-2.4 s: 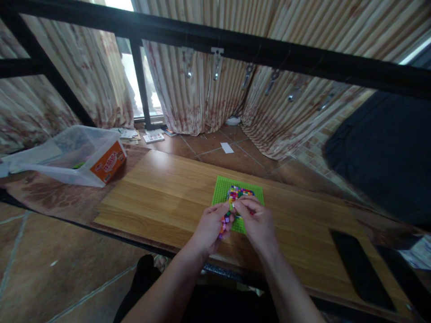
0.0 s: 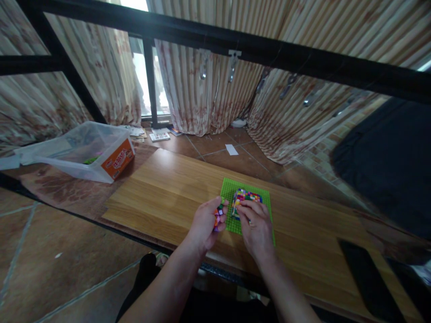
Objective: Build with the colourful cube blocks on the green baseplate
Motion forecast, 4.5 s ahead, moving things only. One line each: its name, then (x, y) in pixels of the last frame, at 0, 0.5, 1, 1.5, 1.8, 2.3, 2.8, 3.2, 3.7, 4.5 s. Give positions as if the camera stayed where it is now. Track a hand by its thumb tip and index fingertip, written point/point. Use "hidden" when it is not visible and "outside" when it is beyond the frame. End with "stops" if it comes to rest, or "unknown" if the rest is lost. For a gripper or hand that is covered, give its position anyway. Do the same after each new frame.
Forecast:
handful of colourful cube blocks: (219, 215) (224, 220) (230, 228) (218, 214) (217, 217) (218, 217) (217, 217) (217, 217) (219, 217) (227, 224)
green cube block: hidden hidden hidden hidden hidden hidden hidden hidden (222, 207) (231, 213)
left hand: (224, 197)/(227, 204) (231, 201)/(233, 207) (242, 208)/(240, 218) (222, 197)/(228, 203) (223, 198)/(229, 203) (224, 198)/(229, 203) (223, 197)/(229, 203) (221, 196)/(227, 202) (219, 196)/(230, 204) (233, 206)/(237, 213)
right hand: (240, 209)/(232, 208) (242, 209)/(235, 205) (240, 213)/(235, 207) (242, 212)/(239, 205) (242, 212)/(239, 207) (243, 210)/(238, 207) (240, 212)/(240, 202) (245, 205)/(246, 197) (242, 203)/(247, 194) (234, 214)/(229, 214)

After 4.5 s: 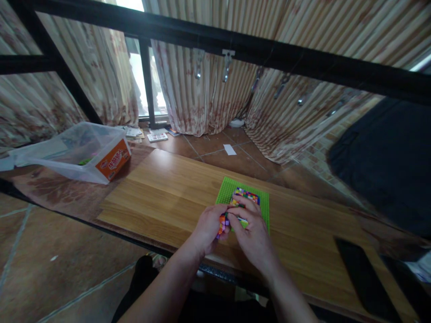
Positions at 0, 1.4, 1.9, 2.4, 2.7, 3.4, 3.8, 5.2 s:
green cube block: (227, 213) (236, 209) (238, 208) (240, 207) (240, 207) (240, 207) (240, 207) hidden
left hand: (229, 206)/(233, 213) (230, 206)/(230, 210) (227, 206)/(231, 208) (225, 205)/(230, 205) (226, 205)/(231, 207) (230, 208)/(229, 216) (227, 206)/(232, 209) (235, 214)/(238, 210)
right hand: (230, 214)/(225, 214) (242, 208)/(250, 203) unknown

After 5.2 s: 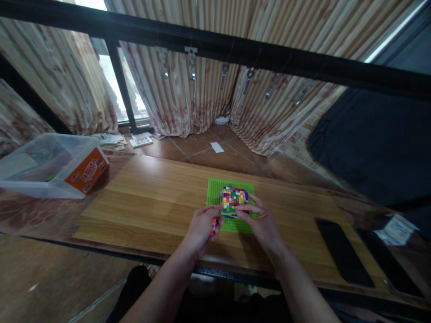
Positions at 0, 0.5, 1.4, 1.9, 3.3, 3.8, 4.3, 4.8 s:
handful of colourful cube blocks: (215, 226) (216, 227) (207, 221) (209, 223) (200, 218) (203, 221) (208, 225) (219, 230)
left hand: (220, 212)/(224, 207) (222, 212)/(225, 208) (210, 208)/(217, 206) (212, 206)/(214, 210) (209, 203)/(207, 209) (212, 205)/(211, 210) (218, 208)/(216, 214) (231, 212)/(227, 222)
right hand: (238, 211)/(237, 209) (237, 210)/(239, 207) (206, 231)/(201, 224) (217, 217)/(211, 212) (225, 208)/(224, 209) (225, 205)/(225, 208) (237, 204)/(232, 203) (229, 214)/(226, 217)

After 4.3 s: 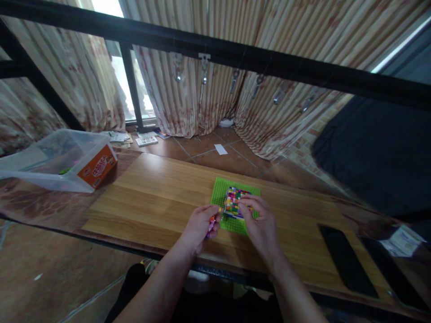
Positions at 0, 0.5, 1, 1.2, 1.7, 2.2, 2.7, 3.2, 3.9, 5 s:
handful of colourful cube blocks: (212, 224) (222, 230) (215, 220) (217, 223) (219, 223) (213, 221) (221, 227) (230, 225) hidden hidden
orange cube block: hidden hidden hidden hidden hidden hidden (222, 219) (237, 207) (251, 204) (251, 210)
left hand: (223, 208)/(220, 213) (235, 212)/(230, 222) (225, 205)/(224, 206) (229, 207)/(227, 206) (231, 207)/(229, 210) (222, 202)/(225, 207) (220, 197)/(228, 213) (240, 211)/(235, 217) (243, 214)/(237, 222) (231, 204)/(223, 213)
right hand: (240, 205)/(236, 204) (233, 215)/(229, 217) (249, 212)/(247, 214) (246, 211)/(244, 213) (243, 209)/(247, 210) (255, 202)/(256, 207) (223, 220)/(218, 217) (238, 208)/(236, 209) (254, 203)/(250, 208) (254, 212)/(249, 213)

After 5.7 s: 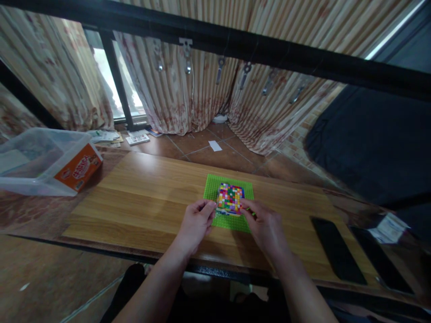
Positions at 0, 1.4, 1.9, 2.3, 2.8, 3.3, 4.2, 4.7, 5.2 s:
red cube block: hidden hidden hidden hidden hidden (227, 214) (253, 209) (245, 210) (243, 209)
left hand: (219, 203)/(213, 213) (226, 208)/(221, 213) (235, 212)/(228, 219) (236, 213)/(229, 223) (220, 200)/(229, 219) (230, 208)/(227, 223) (222, 205)/(222, 215) (220, 203)/(220, 214) (219, 202)/(220, 212)
right hand: (242, 209)/(236, 202) (238, 203)/(245, 196) (231, 213)/(225, 208) (232, 214)/(228, 216) (230, 212)/(228, 210) (226, 217)/(224, 218) (254, 206)/(252, 205) (243, 210)/(247, 212) (242, 205)/(246, 210)

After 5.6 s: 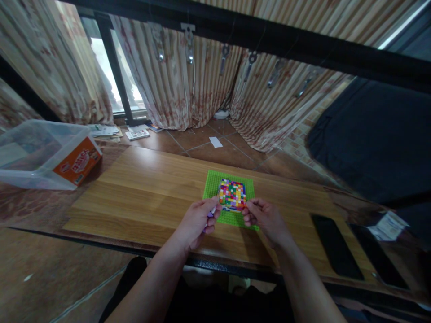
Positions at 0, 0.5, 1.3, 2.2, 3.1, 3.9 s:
green baseplate with block build: (230, 199) (230, 199) (230, 197) (226, 207) stops
handful of colourful cube blocks: (210, 216) (210, 216) (210, 213) (197, 204) (206, 207) hidden
left hand: (220, 198)/(221, 208) (222, 199)/(221, 209) (220, 197)/(220, 208) (198, 191)/(198, 186) (204, 189)/(207, 190) (215, 189)/(214, 199)
right hand: (244, 201)/(247, 207) (244, 203)/(246, 206) (241, 202)/(244, 208) (227, 197)/(225, 188) (222, 195)/(220, 198) (214, 198)/(212, 203)

